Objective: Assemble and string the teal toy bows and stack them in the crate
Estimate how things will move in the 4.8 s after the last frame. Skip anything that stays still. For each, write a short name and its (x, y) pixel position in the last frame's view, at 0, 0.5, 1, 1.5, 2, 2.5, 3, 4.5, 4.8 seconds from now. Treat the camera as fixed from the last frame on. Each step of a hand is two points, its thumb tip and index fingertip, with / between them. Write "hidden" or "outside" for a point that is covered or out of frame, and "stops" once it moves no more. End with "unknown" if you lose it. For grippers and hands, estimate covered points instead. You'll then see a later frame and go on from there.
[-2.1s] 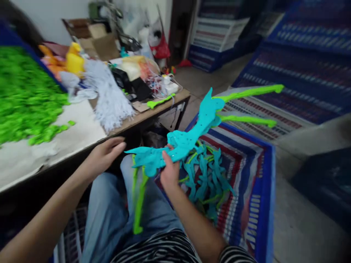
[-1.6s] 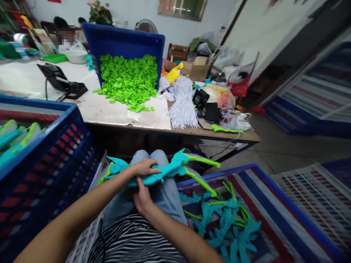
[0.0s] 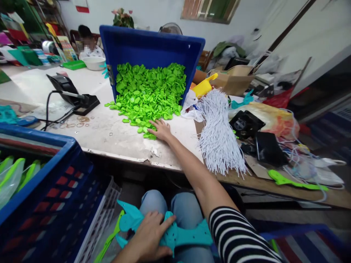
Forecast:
teal toy bow with green limbs: (172, 235) (170, 238) (170, 239) (172, 230) (171, 227) (168, 222) (169, 226) (175, 225) (175, 223)
small green plastic cap: hidden hidden (175, 165) (173, 231) (171, 223) (168, 225) (169, 224) hidden hidden
left hand: (170, 260)/(175, 216) (170, 261)/(175, 220) (169, 234)/(169, 210) (176, 216)/(172, 217) (177, 221)/(170, 219) (173, 221)/(169, 218) (155, 258)/(153, 246) (179, 226)/(169, 220) (178, 228)/(172, 217)
right hand: (149, 130)/(151, 121) (165, 150)/(167, 145) (172, 167)/(170, 161) (174, 236)/(169, 226) (167, 227)/(169, 211) (165, 228)/(164, 200) (167, 179)/(166, 175) (174, 236)/(175, 222) (171, 235)/(176, 210)

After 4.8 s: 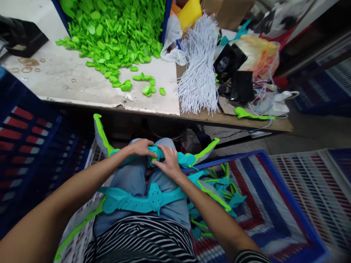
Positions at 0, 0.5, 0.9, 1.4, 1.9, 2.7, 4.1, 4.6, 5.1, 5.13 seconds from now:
teal toy bow with green limbs: (155, 154) (152, 159) stops
teal toy bow with green limbs: (155, 199) (155, 199) (156, 197) (155, 193) (153, 195) (154, 193) (153, 189) (152, 193) (152, 189) (152, 189)
small green plastic cap: (162, 91) (163, 90) (164, 97) (159, 151) (154, 192) (154, 193) hidden hidden hidden hidden
small green plastic cap: hidden hidden hidden hidden hidden hidden (167, 102) (155, 193) stops
left hand: (157, 157)/(153, 152) (144, 172)/(152, 164) (152, 200)/(151, 191) (156, 187)/(150, 187) (160, 186)/(152, 186) (157, 186)/(154, 180) (156, 187)/(148, 186) (157, 183)/(151, 187) (156, 191)/(149, 186) (156, 191)/(149, 185)
right hand: (152, 162)/(156, 146) (160, 93)/(157, 87) (160, 98)/(159, 94) (160, 154)/(158, 147) (154, 198)/(150, 192) (153, 193)/(152, 176) (170, 104)/(166, 103) (155, 199)/(151, 193) (151, 196)/(153, 187) (150, 195)/(153, 185)

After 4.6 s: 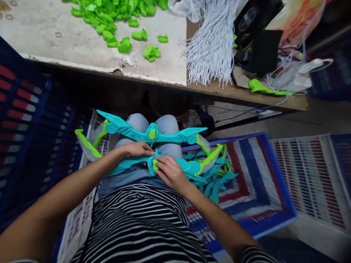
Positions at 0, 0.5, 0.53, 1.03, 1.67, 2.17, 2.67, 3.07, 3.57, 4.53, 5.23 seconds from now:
teal toy bow with green limbs: (153, 164) (153, 161) (153, 162) (151, 162) (151, 161) (142, 157) (142, 157) (143, 160) stops
small green plastic cap: (156, 165) (153, 165) (153, 165) (152, 164) (146, 159) (142, 156) (141, 155) (142, 158) (142, 162) stops
white string: hidden hidden hidden hidden hidden hidden (225, 86) (217, 135) (206, 129) (196, 182) (99, 188)
white string: hidden hidden hidden hidden hidden hidden (236, 78) (219, 132) (212, 126) (208, 123) (204, 129)
left hand: (158, 156)/(152, 160) (157, 163)/(150, 159) (157, 163)/(150, 159) (155, 164)/(149, 159) (150, 165)/(151, 154) (139, 165)/(150, 158) (141, 164)/(151, 155) (176, 181)/(181, 172) (198, 182)/(199, 185) (190, 181)/(189, 187) (150, 169)/(149, 155)
right hand: (156, 170)/(152, 165) (152, 167)/(154, 160) (151, 167)/(154, 158) (148, 168)/(153, 150) (154, 169)/(154, 154) (210, 76)/(210, 73) (215, 95)/(218, 93) (224, 191)/(222, 192) (218, 187)/(214, 187) (217, 184)/(216, 186) (225, 183)/(222, 183)

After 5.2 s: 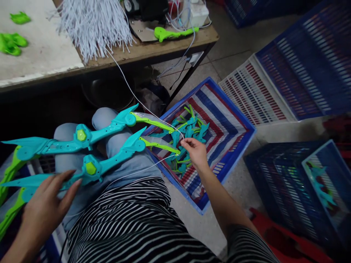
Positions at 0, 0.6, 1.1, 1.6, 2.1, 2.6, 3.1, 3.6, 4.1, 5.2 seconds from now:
teal toy bow with green limbs: (82, 137) (82, 137) (83, 135) (87, 136) (80, 136) (99, 142) (101, 131) (95, 132) (96, 131) (67, 138)
small green plastic cap: (81, 134) (81, 134) (81, 134) (80, 134) (79, 134) hidden hidden hidden hidden (55, 135)
white string: (140, 104) (135, 101) (134, 98) (129, 129) (83, 158) (53, 195) (44, 179) (38, 166) (35, 164) (50, 171)
left hand: (92, 175)/(90, 161) (133, 153)/(135, 152) (174, 137)/(172, 139) (66, 127)/(65, 135) outside/(5, 166) outside outside outside outside outside
right hand: (180, 141)/(180, 142) (172, 130)/(171, 133) (171, 133)/(170, 133) (168, 133)/(177, 118) (104, 137)/(98, 128) (75, 145)/(67, 139) (78, 138)/(69, 132) (73, 139)/(67, 133) (76, 140)/(68, 135) outside

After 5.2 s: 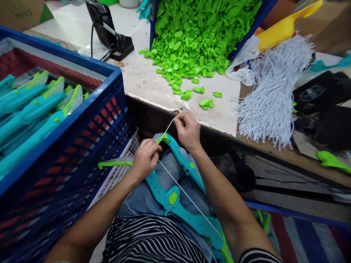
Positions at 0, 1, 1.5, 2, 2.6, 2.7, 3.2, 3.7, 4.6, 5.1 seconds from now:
teal toy bow with green limbs: (189, 167) (194, 172) (194, 172) (191, 173) (194, 174) (195, 175) (200, 170) (206, 181) (196, 185) (196, 185)
teal toy bow with green limbs: (172, 200) (172, 200) (172, 200) (172, 200) (172, 200) (172, 200) (172, 200) (172, 200) (172, 200) (183, 222)
small green plastic cap: (192, 165) (196, 168) (196, 168) (194, 170) (196, 170) (196, 171) (202, 169) (207, 180) (199, 181) (199, 181)
white string: (131, 209) (131, 209) (131, 209) (131, 209) (131, 209) (131, 209) (131, 209) (131, 209) (128, 207) (134, 245)
white string: (185, 194) (200, 218) (196, 213) (192, 218) (196, 222) (194, 224) (189, 210) (193, 210) (134, 166) (134, 166)
left hand: (158, 149)/(162, 150) (158, 145)/(154, 145) (156, 150)/(155, 148) (160, 159)/(157, 160) (162, 162)/(160, 167) (158, 159)/(158, 156) (165, 158)/(161, 149) (157, 158)/(159, 148) (130, 208)/(129, 207) (103, 199)/(106, 191)
right hand: (176, 119)/(174, 123) (156, 142)/(150, 142) (156, 147)/(152, 150) (159, 154)/(158, 158) (163, 157)/(160, 162) (168, 154)/(165, 158) (172, 154)/(179, 136) (179, 140)/(171, 145) (161, 151)/(156, 148) (126, 182)/(120, 164)

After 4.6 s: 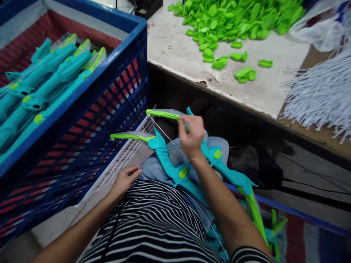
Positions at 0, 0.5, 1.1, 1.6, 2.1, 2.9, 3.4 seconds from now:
teal toy bow with green limbs: (182, 175) (189, 193) (192, 203) (193, 203) (191, 200) (184, 204) (182, 190)
white string: (140, 169) (143, 192) (139, 186) (140, 185) (140, 185) (138, 182) (155, 103)
left hand: (143, 170)/(142, 170) (122, 152)/(124, 149) (127, 132)/(129, 136) (129, 132)/(130, 136) (130, 131)/(131, 136) (130, 128)/(134, 125) (144, 129)/(152, 130)
right hand: (179, 122)/(174, 119) (141, 146)/(137, 132) (148, 151)/(145, 136) (148, 152)/(145, 136) (148, 152)/(145, 137) (133, 127)/(132, 129) (180, 81)/(180, 88)

